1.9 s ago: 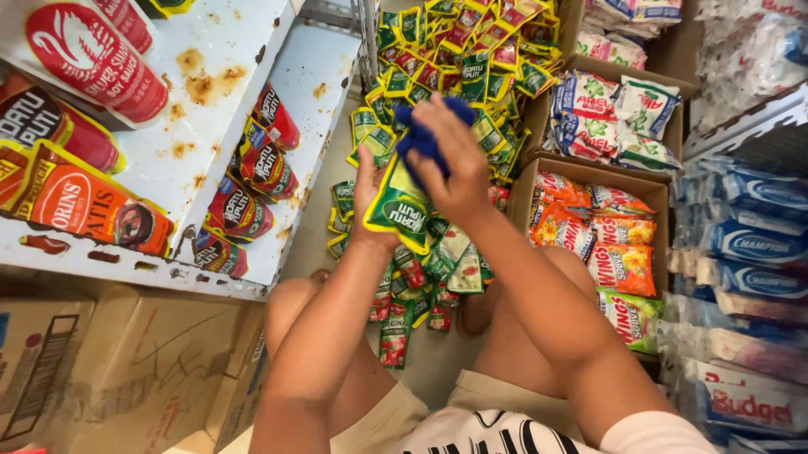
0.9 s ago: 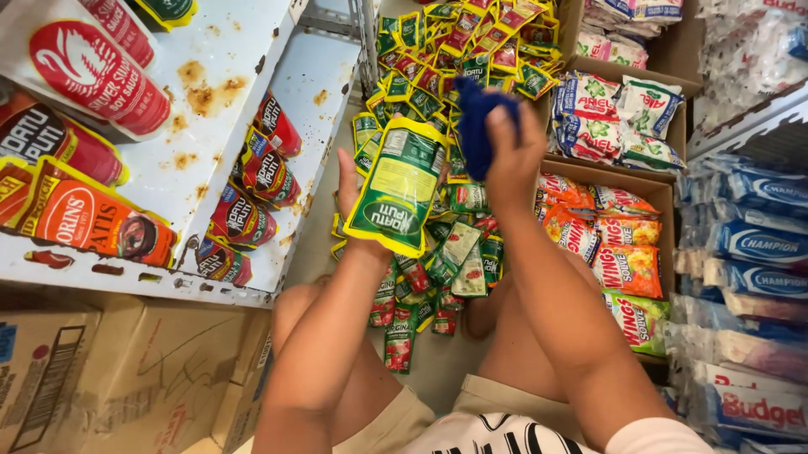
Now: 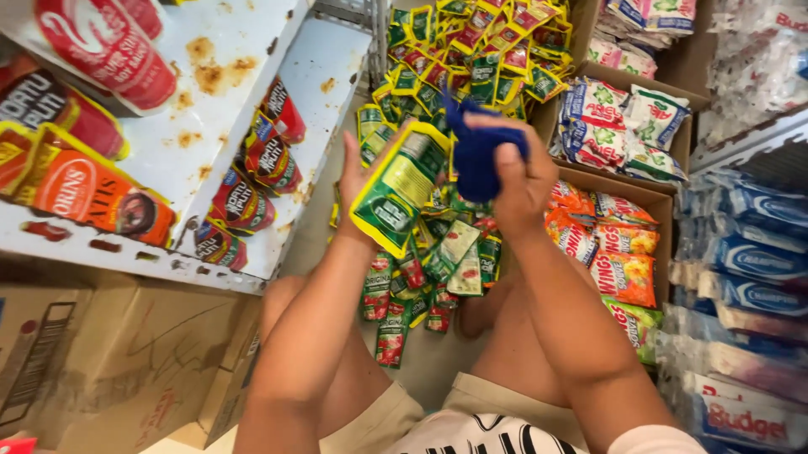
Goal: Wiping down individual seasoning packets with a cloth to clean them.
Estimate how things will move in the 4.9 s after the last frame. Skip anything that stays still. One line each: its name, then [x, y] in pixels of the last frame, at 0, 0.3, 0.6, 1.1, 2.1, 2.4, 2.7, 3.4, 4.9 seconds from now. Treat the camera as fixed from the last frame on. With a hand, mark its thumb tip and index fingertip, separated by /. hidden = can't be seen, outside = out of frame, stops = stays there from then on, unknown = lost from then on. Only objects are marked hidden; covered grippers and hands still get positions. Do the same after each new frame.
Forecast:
blue cloth: [482, 154] [417, 170] [394, 208] [423, 260] [505, 188] [495, 180] [488, 178] [433, 165] [406, 221]
green Datu Puti pouch with orange corner: [401, 189] [419, 189] [413, 172] [364, 159] [458, 149] [435, 149] [425, 153] [424, 184] [411, 150]
left hand: [343, 133]/[410, 124] [348, 140]/[416, 132] [343, 137]/[416, 117] [291, 134]/[353, 108] [388, 154]/[426, 163] [363, 154]/[400, 151] [329, 148]/[402, 132] [342, 148]/[419, 145] [354, 152]/[366, 102]
right hand: [502, 145]/[474, 127] [408, 196]/[397, 181] [401, 227]/[377, 221] [405, 269]/[391, 241] [510, 146]/[513, 163] [504, 135]/[512, 143] [494, 134]/[498, 142] [408, 195]/[410, 149] [395, 212]/[396, 176]

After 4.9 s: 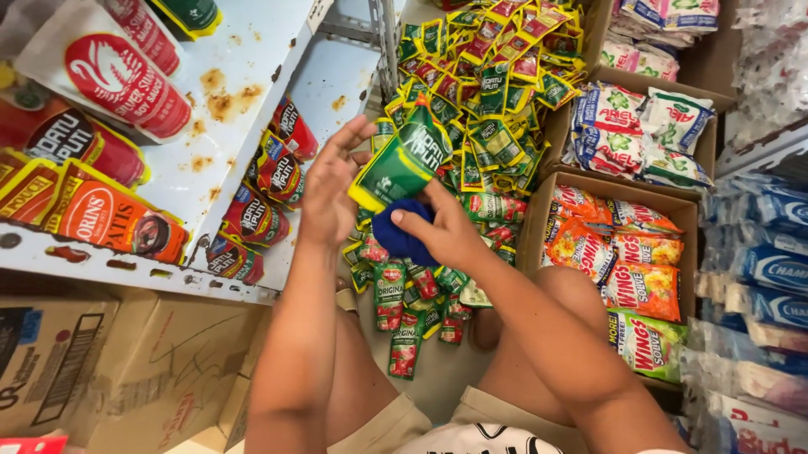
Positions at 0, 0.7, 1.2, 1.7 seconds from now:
blue cloth: [401, 230] [409, 229] [399, 254] [401, 266]
green Datu Puti pouch with orange corner: [404, 161] [359, 189] [349, 170] [381, 114]
left hand: [346, 164]/[360, 117] [349, 163]/[337, 154] [345, 150]/[341, 153] [365, 90]/[353, 86]
right hand: [390, 222]/[391, 186] [404, 226]/[395, 207] [386, 255]/[381, 232] [399, 274]/[396, 249]

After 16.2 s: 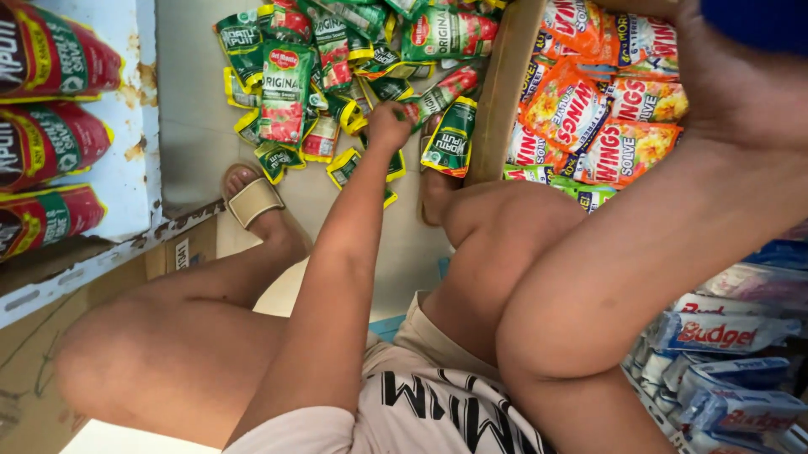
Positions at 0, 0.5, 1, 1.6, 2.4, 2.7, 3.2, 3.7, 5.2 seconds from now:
blue cloth: hidden hidden hidden outside [416, 115] [336, 209] [275, 267] [331, 183] [315, 170]
green and yellow Datu Puti pouch: [451, 136] [451, 136] [451, 136] [452, 150] [227, 157] [248, 218] [115, 203] [172, 87] [284, 165]
green and red tomato sauce packet: [439, 96] [416, 41] hidden hidden hidden hidden hidden hidden hidden
left hand: [411, 119]/[404, 112] [401, 31]/[415, 24] [430, 117]/[426, 97] [441, 163]/[441, 158] [61, 140]/[71, 142] [127, 172]/[133, 177] unknown

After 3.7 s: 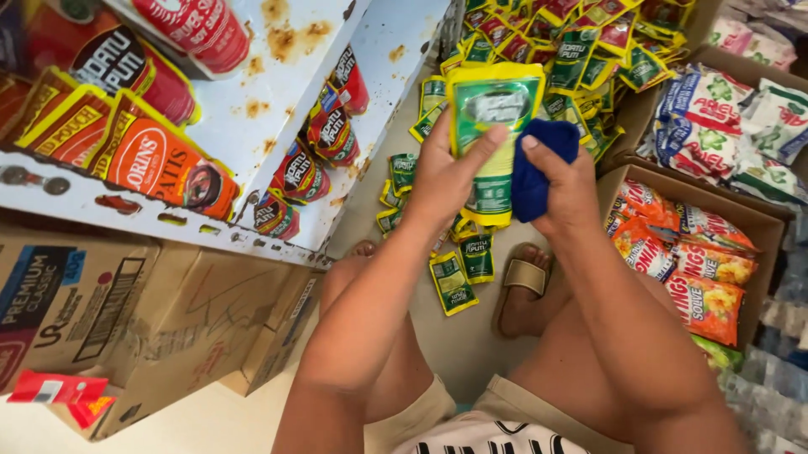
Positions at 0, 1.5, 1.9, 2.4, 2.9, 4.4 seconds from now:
blue cloth: [540, 166] [528, 169] [512, 175] [551, 154] [635, 127] [534, 168]
green and yellow Datu Puti pouch: [490, 139] [489, 187] [479, 188] [504, 183] [504, 178] [486, 171]
left hand: [507, 134]/[485, 98] [496, 200]/[501, 188] [486, 203]/[487, 200] [513, 205]/[511, 188] [494, 199]/[496, 177] [504, 149]/[500, 152]
right hand: [520, 138]/[536, 148] [503, 168]/[510, 143] [492, 172]/[499, 148] [532, 130]/[554, 126] [672, 87]/[660, 80] [508, 162]/[522, 129]

